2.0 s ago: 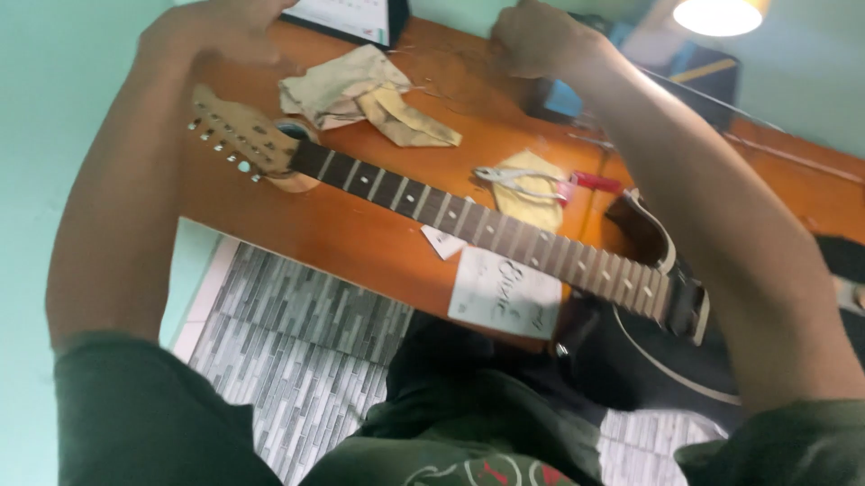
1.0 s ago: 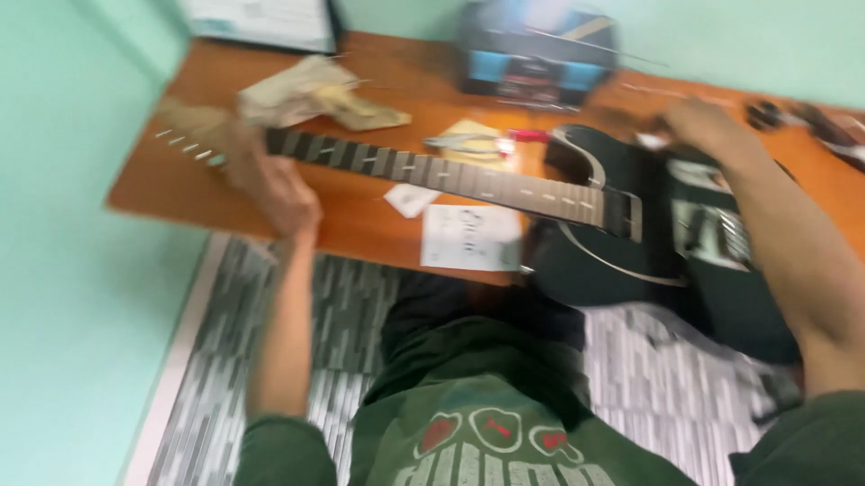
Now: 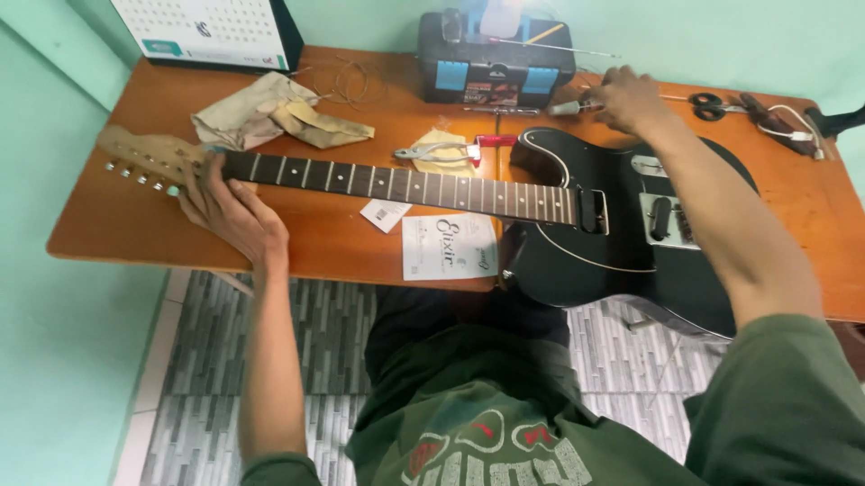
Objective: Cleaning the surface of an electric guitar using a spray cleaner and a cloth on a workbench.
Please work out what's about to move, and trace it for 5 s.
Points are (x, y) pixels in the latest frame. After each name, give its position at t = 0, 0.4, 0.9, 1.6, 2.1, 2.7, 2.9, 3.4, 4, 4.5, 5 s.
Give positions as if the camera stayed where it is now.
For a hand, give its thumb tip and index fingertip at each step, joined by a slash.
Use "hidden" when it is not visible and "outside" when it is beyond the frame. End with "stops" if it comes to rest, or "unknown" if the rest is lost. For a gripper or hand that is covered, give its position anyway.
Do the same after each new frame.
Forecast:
small spray bottle with white top: (578, 105) (631, 88) (501, 352) (556, 362) (577, 326) (604, 300) (633, 312) (783, 303) (785, 203) (647, 157) (559, 241)
left hand: (232, 184)/(225, 158) (223, 184)/(218, 160) (317, 238)/(331, 218) (401, 303)/(432, 327) (459, 291)/(468, 298) (343, 242)/(355, 257) (342, 244)/(350, 257) (341, 252)/(348, 256) (342, 252)/(350, 254) (344, 247)/(355, 254) (379, 277)/(393, 267)
right hand: (595, 121)/(587, 98) (616, 116)/(607, 106) (502, 374)/(482, 361) (567, 341)/(525, 334) (570, 340)/(576, 286) (595, 309)/(594, 269) (625, 320)/(634, 281) (768, 312)/(790, 274) (776, 210)/(781, 181) (637, 170)/(636, 134) (483, 263)/(482, 206)

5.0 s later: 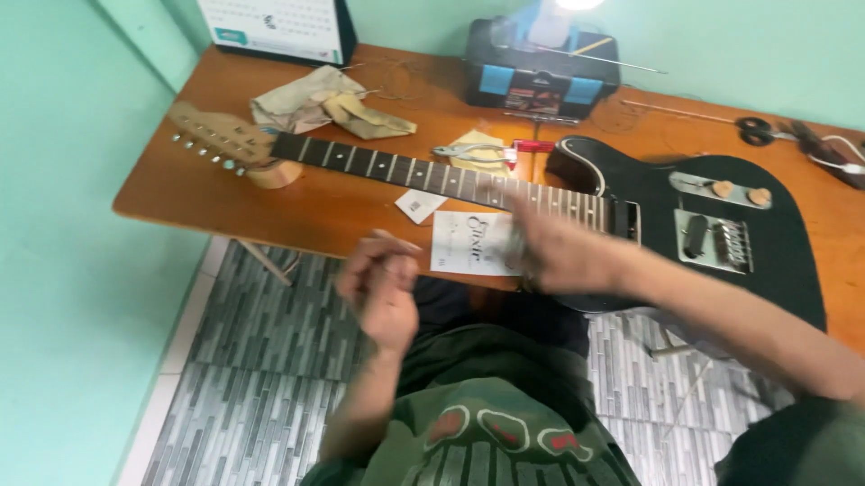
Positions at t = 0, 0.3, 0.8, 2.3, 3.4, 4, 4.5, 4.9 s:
small spray bottle with white top: (585, 243) (494, 307) (682, 87) (656, 131) stops
stained yellow polishing cloth: (366, 117) (366, 117) (366, 117) (385, 48) (500, 368) (496, 349) (560, 371) (584, 318)
left hand: (402, 254)/(416, 247) (478, 304)/(475, 264) (393, 230)/(377, 208) (380, 37)/(369, 30) (512, 326)/(514, 316) (519, 286)/(533, 285) (562, 317)/(565, 296) (612, 317)/(628, 269)
right hand: (503, 258)/(508, 202) (479, 323)/(458, 243) (676, 78)/(675, 68) (727, 210)/(737, 167) (511, 351)/(503, 357) (501, 358)/(519, 335) (571, 326)/(554, 335) (626, 314)/(628, 277)

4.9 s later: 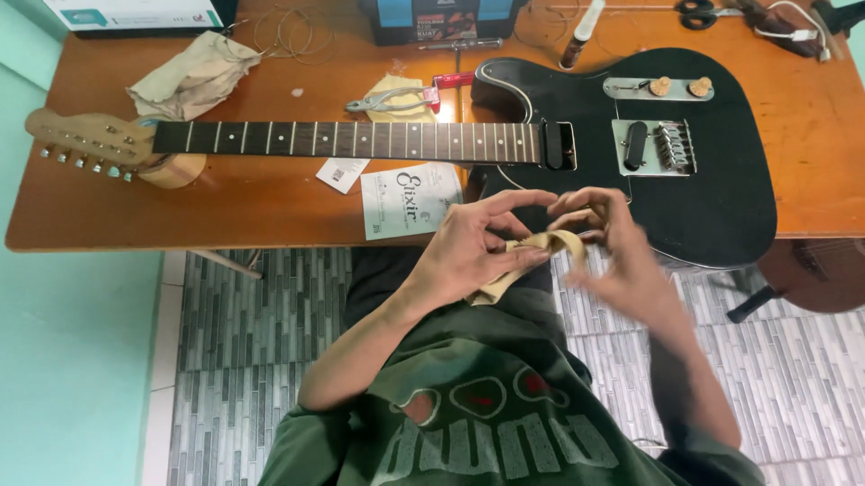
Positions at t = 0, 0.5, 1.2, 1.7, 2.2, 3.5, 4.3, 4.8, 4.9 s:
stained yellow polishing cloth: (527, 262) (557, 217) (476, 195) (724, 221) (492, 203) (478, 95) (550, 115) (486, 96) (517, 87)
left hand: (547, 258)/(557, 204) (533, 203)/(544, 180) (326, 153)/(314, 114) (316, 143)/(321, 115) (317, 148)/(319, 121) (322, 143)/(319, 116) stops
right hand: (562, 251)/(565, 209) (580, 187)/(577, 154) (466, 262)/(457, 191) (709, 252)/(722, 207) (470, 275)/(456, 204) (460, 81)/(435, 57) (545, 114)/(515, 95) (496, 84)/(465, 57) (534, 92)/(505, 61)

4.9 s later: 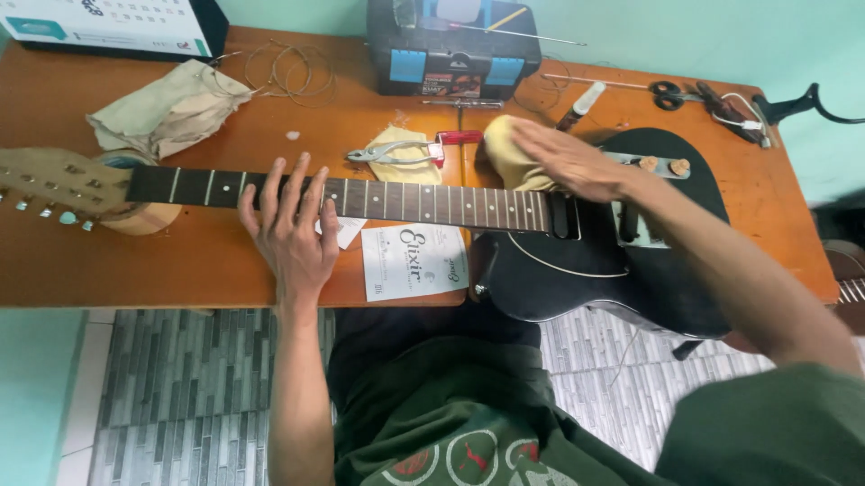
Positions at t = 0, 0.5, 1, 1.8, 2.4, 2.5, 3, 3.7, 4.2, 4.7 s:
stained yellow polishing cloth: (522, 154) (573, 163) (592, 256) (656, 284) (551, 276) (636, 282) (695, 191) (694, 278) (679, 149) (641, 133)
right hand: (540, 162)/(509, 127) (555, 195)/(552, 152) (575, 261)/(573, 218) (620, 298)/(636, 258) (522, 321)/(507, 269) (595, 322)/(592, 278) (677, 202)/(697, 169) (694, 283)/(700, 242) (678, 120)/(655, 101) (640, 111)/(651, 67)

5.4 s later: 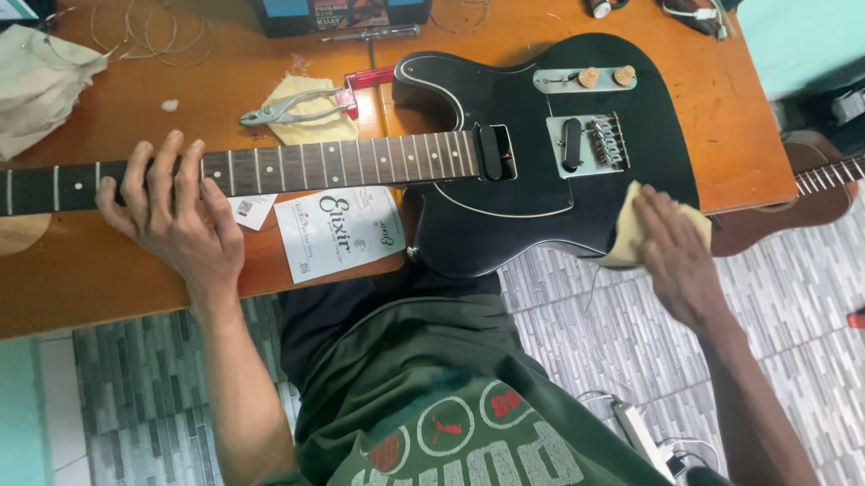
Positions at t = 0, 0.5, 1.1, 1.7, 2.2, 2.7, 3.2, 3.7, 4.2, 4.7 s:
stained yellow polishing cloth: (651, 229) (586, 243) (568, 234) (511, 121) (550, 236) (515, 151) (500, 132) (501, 141) (492, 122) (427, 90)
right hand: (637, 251)/(628, 204) (591, 240)/(592, 206) (573, 248)/(581, 206) (472, 108)/(476, 66) (514, 275)/(521, 202) (463, 120)/(456, 115) (474, 95)/(450, 90) (473, 117)/(468, 91) (466, 97)/(454, 52) (411, 75)/(405, 9)

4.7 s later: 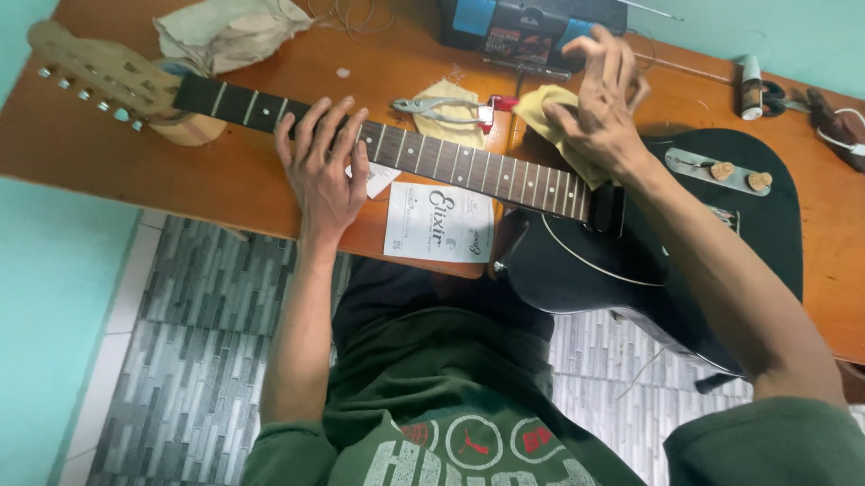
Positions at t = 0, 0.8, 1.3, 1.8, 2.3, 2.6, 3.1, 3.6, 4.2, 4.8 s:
stained yellow polishing cloth: (561, 130) (588, 142) (577, 138) (602, 134) (596, 144) (598, 149) (586, 149) (572, 137) (548, 125) (636, 152)
right hand: (552, 112)/(572, 54) (570, 128)/(603, 76) (564, 123)/(592, 73) (591, 150)/(594, 132) (605, 157)/(590, 167) (615, 155)/(588, 139) (625, 171)/(616, 109) (581, 177)/(563, 128) (556, 117)/(557, 61) (660, 132)/(693, 70)

